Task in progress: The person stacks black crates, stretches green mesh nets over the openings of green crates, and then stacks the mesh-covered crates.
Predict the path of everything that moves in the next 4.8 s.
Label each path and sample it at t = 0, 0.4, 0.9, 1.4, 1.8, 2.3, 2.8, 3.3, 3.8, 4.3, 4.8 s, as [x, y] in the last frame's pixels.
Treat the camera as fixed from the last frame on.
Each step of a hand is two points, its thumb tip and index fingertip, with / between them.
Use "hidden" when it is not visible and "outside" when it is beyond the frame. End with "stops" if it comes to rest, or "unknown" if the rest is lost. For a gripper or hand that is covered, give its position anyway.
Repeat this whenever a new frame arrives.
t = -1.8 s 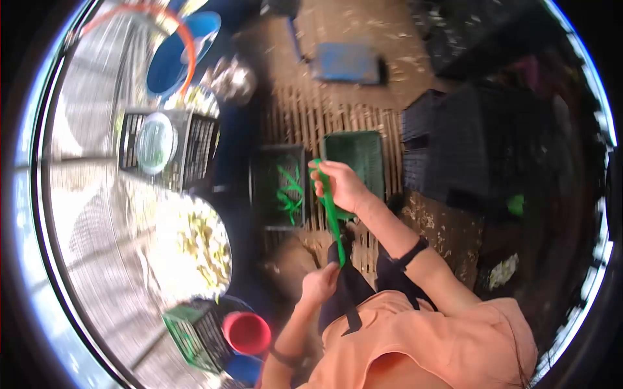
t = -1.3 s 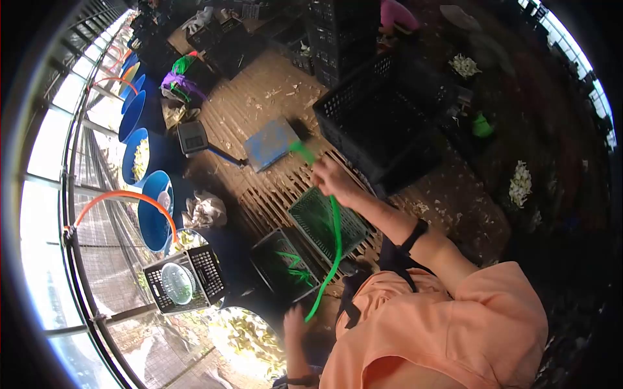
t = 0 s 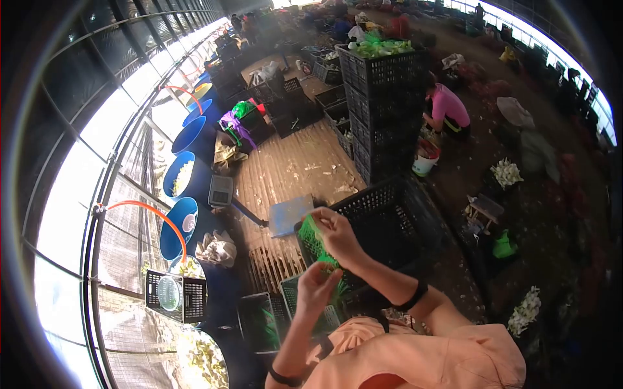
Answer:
green mesh net: [314, 243] [357, 225] [368, 230] [372, 252] [384, 249] [376, 239] [405, 222] [376, 231] [360, 217] [359, 222] [364, 229]
left hand: [335, 270]/[332, 267] [348, 237]/[346, 233] [368, 231]/[372, 233] [358, 235]/[359, 233] [381, 266]/[381, 253] [261, 220]/[260, 224] [280, 249]/[278, 248] [268, 258]/[271, 260] [269, 233]/[275, 227] [284, 261]/[289, 267] [302, 283]/[306, 291]
right hand: [314, 218]/[308, 218] [354, 186]/[353, 189] [374, 195]/[374, 200] [372, 242]/[375, 234] [414, 201]/[402, 209] [450, 204]/[448, 213] [514, 148]/[508, 153] [462, 164]/[456, 171] [412, 167]/[406, 162] [429, 181]/[433, 187] [429, 171]/[429, 173]

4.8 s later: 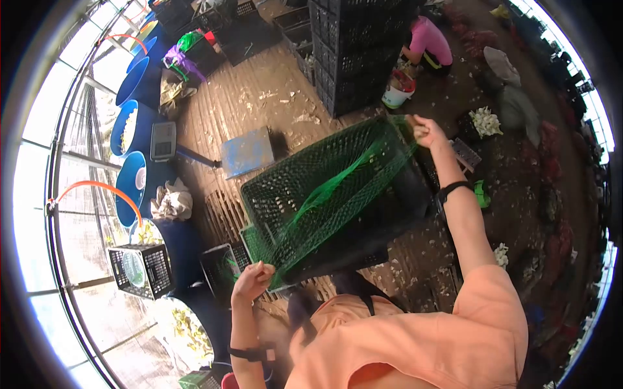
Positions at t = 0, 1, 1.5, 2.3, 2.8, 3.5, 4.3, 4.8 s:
green mesh net: [331, 190] [353, 215] [354, 220] [355, 223] [347, 229] [231, 292] [266, 262] [266, 262]
black perforated plastic crate: [336, 197] [336, 197] [336, 197] [336, 197] [315, 225] [222, 283] [264, 255] [264, 255]
green mesh net: hidden hidden hidden hidden hidden hidden [244, 284] [213, 287]
left hand: [259, 261]/[265, 271] [276, 282]/[281, 290] [243, 204]/[250, 207] [251, 213]/[253, 216] [274, 288]/[260, 267] [174, 284]/[170, 273] [250, 291]/[249, 293] [223, 322]/[221, 324]
right hand: [416, 117]/[415, 120] [436, 207]/[435, 210] [414, 146]/[404, 152] [411, 152]/[412, 160] [402, 219]/[404, 211] [271, 309]/[274, 308] [285, 310]/[288, 311] [212, 302]/[215, 304]

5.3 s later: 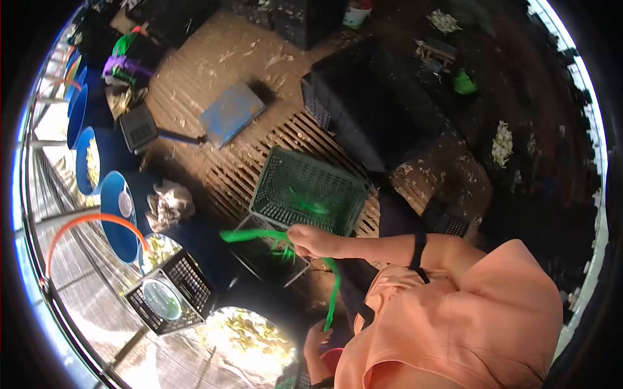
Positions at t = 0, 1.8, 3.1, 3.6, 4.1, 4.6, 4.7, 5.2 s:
green mesh net: [326, 258] [453, 105] [474, 93] [467, 82] [474, 94] [486, 40] [491, 42] [431, 57]
left hand: [330, 327]/[323, 318] [467, 119]/[465, 116] [474, 93]/[469, 89] [443, 96]/[443, 94] [408, 93]/[412, 93] [439, 79]/[430, 75] [426, 90]/[418, 84] [348, 113]/[358, 116]
right hand: [291, 236]/[289, 245] [457, 78]/[453, 80] [474, 85]/[470, 89] [486, 73]/[488, 75] [490, 64]/[489, 67] [505, 15]/[507, 15] [513, 11]/[514, 10] [460, 27]/[459, 33]

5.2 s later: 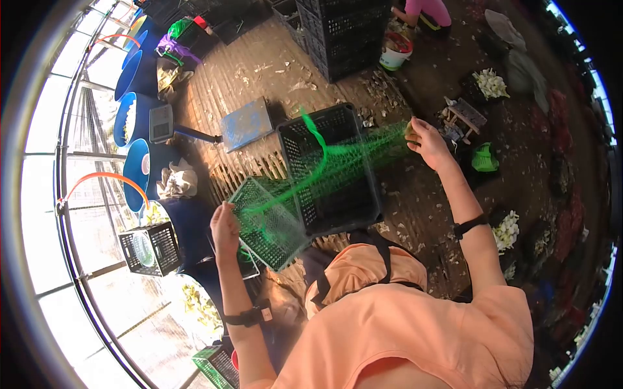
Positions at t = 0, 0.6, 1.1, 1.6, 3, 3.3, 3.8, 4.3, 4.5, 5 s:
green mesh net: [326, 163] [338, 181] [333, 131] [331, 135] [352, 177] [354, 174] [345, 163] [354, 175] [358, 177] [344, 170]
black perforated plastic crate: [329, 170] [329, 170] [329, 170] [329, 170] [329, 170] [329, 170] [329, 170] [335, 167] [343, 172] [334, 167]
left hand: [224, 205]/[231, 208] [245, 191]/[250, 195] [260, 144]/[259, 138] [262, 145]/[268, 146] [295, 233]/[298, 238] [289, 197]/[298, 199] [271, 131]/[276, 134] [283, 129]/[282, 131] [278, 159]/[280, 162] [306, 225]/[302, 219]
right hand: [416, 117]/[412, 125] [391, 140]/[392, 148] [385, 99]/[376, 96] [393, 124]/[389, 126] [394, 209]/[393, 212] [387, 171]/[384, 173] [357, 105]/[354, 111] [359, 107]/[358, 109] [374, 132]/[372, 136] [367, 186]/[371, 180]

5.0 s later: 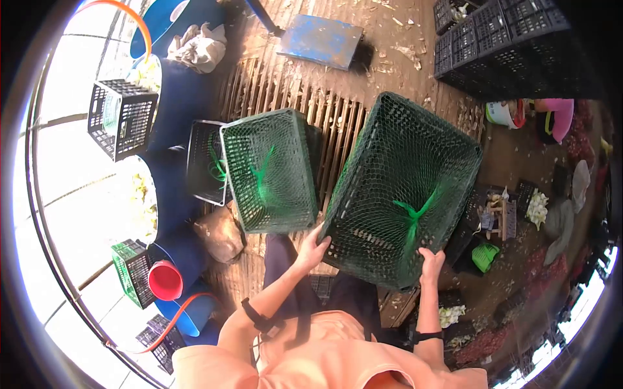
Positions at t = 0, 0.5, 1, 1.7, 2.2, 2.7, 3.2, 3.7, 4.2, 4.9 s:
green mesh net: [413, 212] [291, 190] [297, 189] [301, 190] [274, 187] stops
black perforated plastic crate: [402, 192] [274, 172] [279, 172] [276, 172] [263, 174] stops
green mesh net: hidden hidden [213, 172] [173, 175] [134, 258] [291, 357] [317, 353] [315, 372] [317, 360] [325, 281]
left hand: [329, 240]/[326, 224] [200, 234]/[205, 230] [218, 186]/[218, 178] [158, 197]/[156, 193] [132, 315]/[131, 311] [181, 306]/[183, 302] [311, 358]/[314, 355] [313, 384]/[316, 382] [310, 370]/[314, 365] [317, 308]/[317, 301]
right hand: [420, 250]/[426, 244] [306, 228]/[312, 212] [308, 222]/[323, 210] [312, 220]/[328, 207] [139, 262]/[135, 260] [349, 368]/[349, 364] [296, 362]/[295, 360] [320, 363]/[320, 360] [334, 346]/[333, 343] [395, 221]/[409, 212]

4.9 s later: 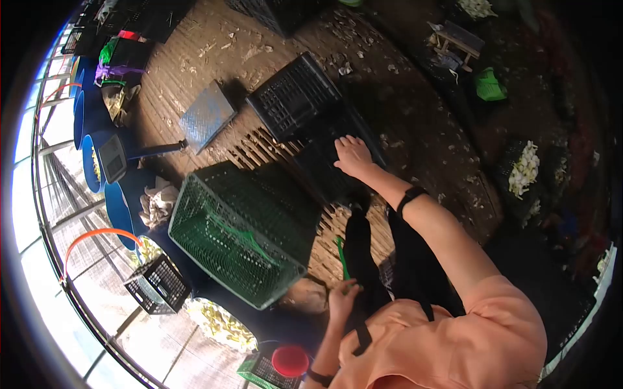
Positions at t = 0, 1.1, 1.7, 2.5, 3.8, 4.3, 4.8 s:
green mesh net: [343, 261] [336, 188] [354, 189] hidden outside [291, 386] outside
black perforated plastic crate: [341, 156] [408, 204] [483, 212] [507, 171] [336, 121] [381, 161] [349, 177]
black perforated plastic crate: hidden [346, 149] [385, 157] [391, 222] [265, 370] [274, 366] [274, 358]
left hand: [357, 287]/[355, 281] [325, 160]/[326, 165] [375, 172]/[376, 178] [370, 308]/[361, 302] outside outside outside
right hand: [337, 163]/[339, 143] [417, 215]/[429, 195] [514, 249]/[525, 228] [548, 151]/[561, 159] [383, 170]/[408, 150] [379, 151]/[407, 146] [366, 232]/[370, 228]

